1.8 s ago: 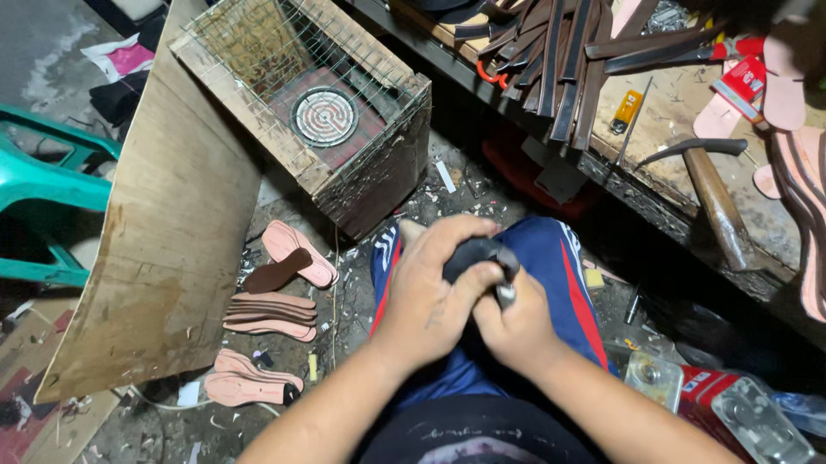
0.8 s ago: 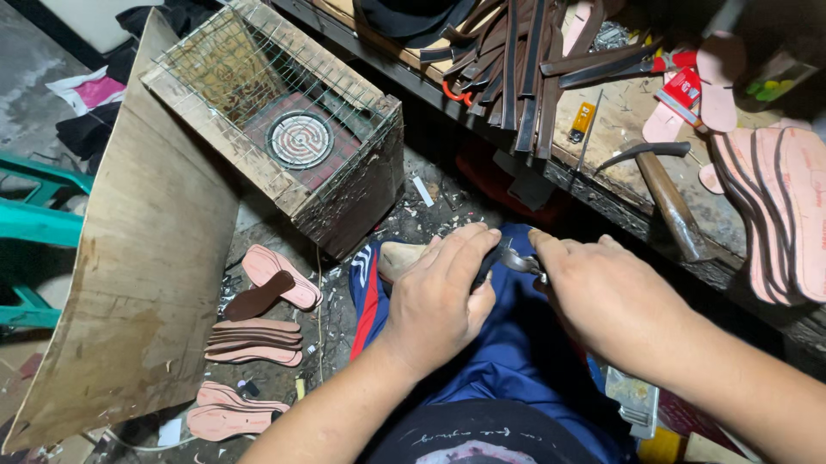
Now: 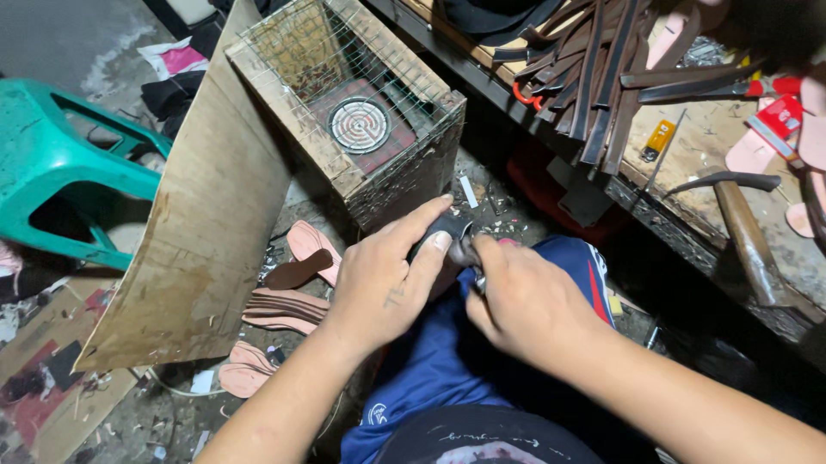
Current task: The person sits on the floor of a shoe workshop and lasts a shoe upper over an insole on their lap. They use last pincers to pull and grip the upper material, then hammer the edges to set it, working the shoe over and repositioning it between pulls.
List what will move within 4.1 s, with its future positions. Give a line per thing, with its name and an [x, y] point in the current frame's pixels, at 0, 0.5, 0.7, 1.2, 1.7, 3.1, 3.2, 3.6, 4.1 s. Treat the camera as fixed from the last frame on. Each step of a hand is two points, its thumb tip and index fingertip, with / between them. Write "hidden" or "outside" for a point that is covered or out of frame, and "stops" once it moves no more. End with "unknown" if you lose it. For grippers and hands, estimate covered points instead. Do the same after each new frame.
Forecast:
black shoe on a wooden last: [441, 238] [438, 258] [461, 262] [447, 245] [435, 277] [435, 265] [445, 270] [449, 270] [440, 277]
metal lasting pincers with grey handles: [475, 268] [485, 297] [495, 301] [485, 279] [483, 346] [475, 333] [484, 326] [491, 303] [465, 334]
left hand: [443, 244]/[447, 206] [443, 259]/[451, 231] [463, 277]/[465, 236] [451, 253]/[453, 219] [444, 284]/[450, 262] [439, 274]/[435, 247] [447, 282]/[443, 255] [458, 281]/[457, 251] [435, 284]/[444, 259]
right hand: [476, 297]/[486, 246] [475, 331]/[479, 290] [502, 321]/[497, 270] [467, 285]/[477, 262] [461, 374]/[462, 355] [458, 355]/[442, 342] [468, 350]/[450, 328] [469, 308]/[479, 294] [458, 368]/[457, 341]

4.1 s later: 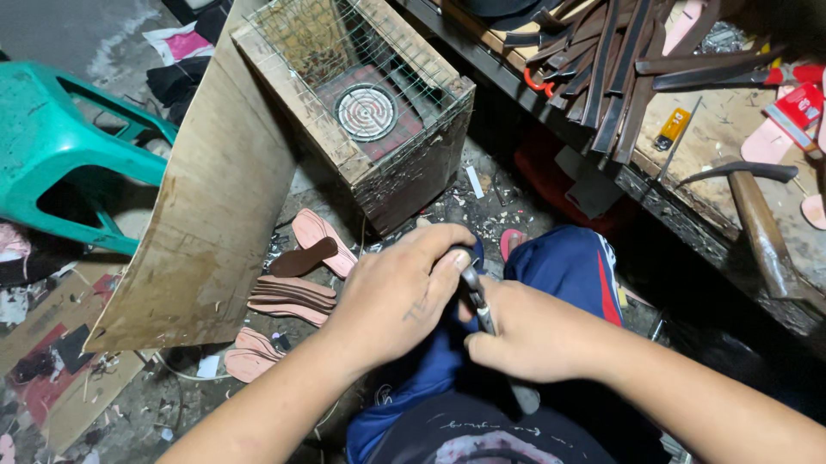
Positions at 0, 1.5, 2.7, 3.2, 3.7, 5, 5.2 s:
black shoe on a wooden last: [462, 254] [491, 242] [484, 249] [484, 247] [473, 248] stops
metal lasting pincers with grey handles: [484, 316] [494, 289] [476, 326] [483, 290] [471, 335] [472, 295] [453, 290]
left hand: [458, 261]/[466, 236] [480, 242]/[487, 221] [457, 255]/[466, 234] [464, 261]/[468, 239] [447, 252]/[448, 237] [449, 273]/[440, 246] [445, 267]/[429, 245]
right hand: [477, 349]/[475, 323] [496, 313]/[511, 288] [465, 323]/[451, 313] [472, 293]/[472, 285] [458, 320]/[438, 310] [465, 312]/[482, 307] [458, 304]/[470, 296]

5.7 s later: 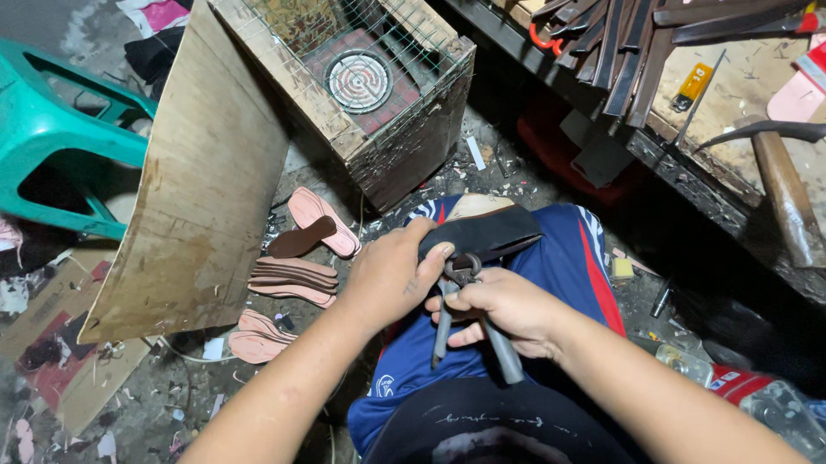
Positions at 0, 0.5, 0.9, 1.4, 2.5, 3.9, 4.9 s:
black shoe on a wooden last: [475, 233] [467, 230] [468, 229] [469, 240] [534, 252] [540, 236] [480, 249]
metal lasting pincers with grey handles: [467, 312] [458, 267] [451, 266] [555, 356] [595, 323] stops
wooden-handled cobbler's hammer: [783, 187] [783, 187] [783, 187] [783, 187] [650, 223] [726, 203] [537, 249]
left hand: [444, 250]/[431, 232] [445, 247]/[418, 234] [447, 250]/[409, 253] [448, 267]/[414, 247] [558, 148]/[580, 188] [549, 198]/[566, 171] [457, 239]/[455, 205]
right hand: [456, 296]/[437, 292] [454, 283]/[465, 272] [444, 283]/[459, 275] [558, 380]/[555, 332] [642, 251]/[649, 253] [676, 250]/[669, 236] [525, 296]/[536, 281]

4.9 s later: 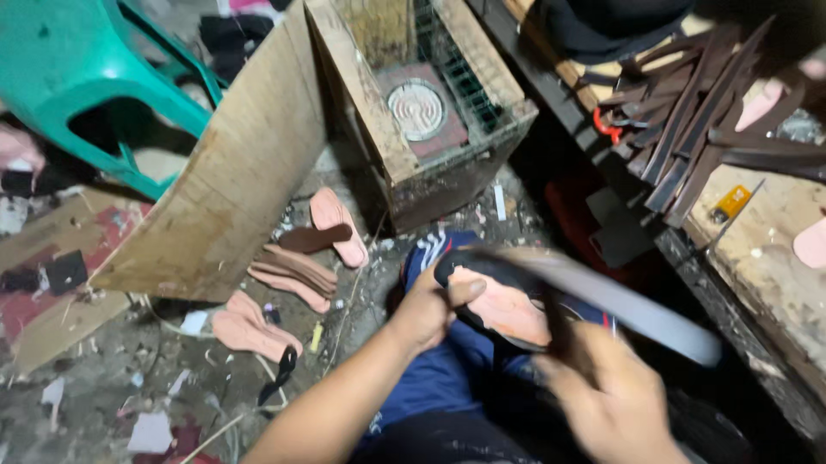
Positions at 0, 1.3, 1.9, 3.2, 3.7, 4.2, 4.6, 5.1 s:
black shoe on a wooden last: [501, 303] [499, 281] [479, 242] [507, 312] [524, 315] [552, 302] [542, 300] [550, 325]
wooden-handled cobbler's hammer: [568, 322] [640, 318] [806, 298] outside stops
left hand: [482, 288]/[485, 255] [514, 307]/[526, 263] [501, 233]/[484, 195] [522, 312]/[509, 266] [517, 316]/[518, 271] [496, 275]/[498, 281] [529, 274]/[534, 261] [532, 342]/[535, 291]
right hand: [541, 363]/[551, 349] [609, 353]/[637, 291] [789, 333]/[823, 294] [531, 326]/[540, 309] [537, 321]/[535, 287] [573, 314]/[579, 274] [585, 342]/[589, 301] [608, 297]/[598, 262]

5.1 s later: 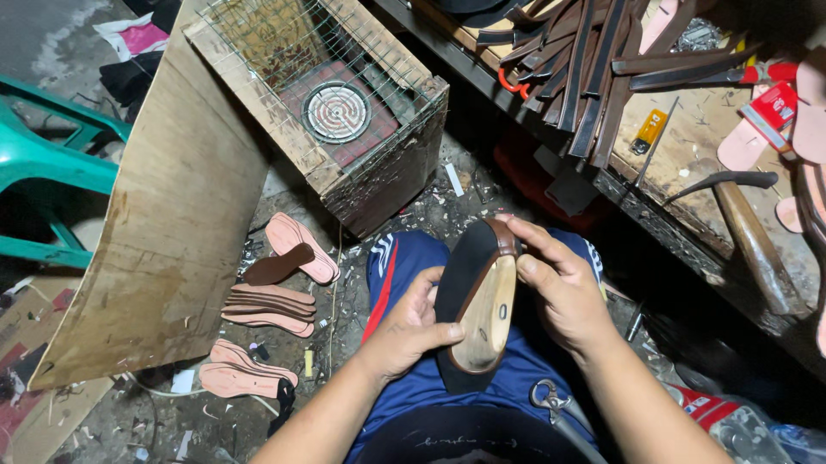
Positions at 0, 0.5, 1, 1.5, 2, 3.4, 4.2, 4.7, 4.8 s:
black shoe on a wooden last: [476, 305] [458, 313] [471, 326] [472, 339] [456, 326] [453, 328] [439, 304] [412, 247] [413, 248]
thin metal awl: [656, 143] [656, 143] [656, 143] [656, 143] [656, 143] [658, 132] [624, 306] [539, 318] [520, 325]
left hand: [461, 328]/[460, 273] [462, 305]/[459, 272] [499, 344]/[456, 303] [473, 317]/[459, 237] [472, 294]/[476, 228] [461, 267]/[466, 248] [447, 292]/[435, 216] [424, 264]/[395, 176] [427, 264]/[396, 177]
right hand: [522, 263]/[508, 229] [496, 305]/[497, 261] [507, 315]/[502, 311] [505, 235]/[472, 249] [491, 272]/[483, 255] [640, 180]/[629, 168] [662, 300]/[664, 289] [579, 353]/[562, 333] [555, 355]/[538, 337]

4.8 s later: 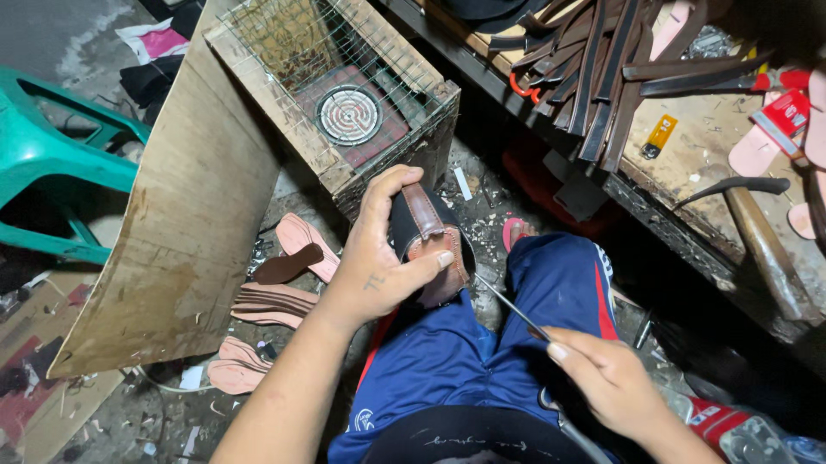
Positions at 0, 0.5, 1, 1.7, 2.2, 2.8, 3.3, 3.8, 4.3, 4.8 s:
black shoe on a wooden last: [430, 242] [466, 254] [502, 241] [492, 263] [446, 252] [477, 267] [497, 265] [523, 269] [488, 230] [434, 241]
thin metal awl: [532, 324] [524, 296] [550, 329] [562, 334] [509, 317] [512, 304] [535, 323] [589, 335] [572, 341] [760, 161]
left hand: [443, 259]/[414, 173] [475, 291]/[467, 206] [502, 293]/[497, 180] [482, 307]/[490, 210] [455, 284]/[436, 195] [476, 306]/[485, 222] [502, 305]/[528, 252] [526, 308]/[557, 255] [505, 247]/[521, 199] [440, 249]/[428, 163]
right hand: [566, 353]/[550, 336] [529, 307]/[503, 293] [556, 335]/[532, 308] [557, 319]/[528, 320] [515, 325]/[492, 324] [531, 299]/[518, 298] [538, 318]/[512, 336] [580, 351]/[566, 288] [567, 381]/[559, 312] [736, 171]/[743, 148]

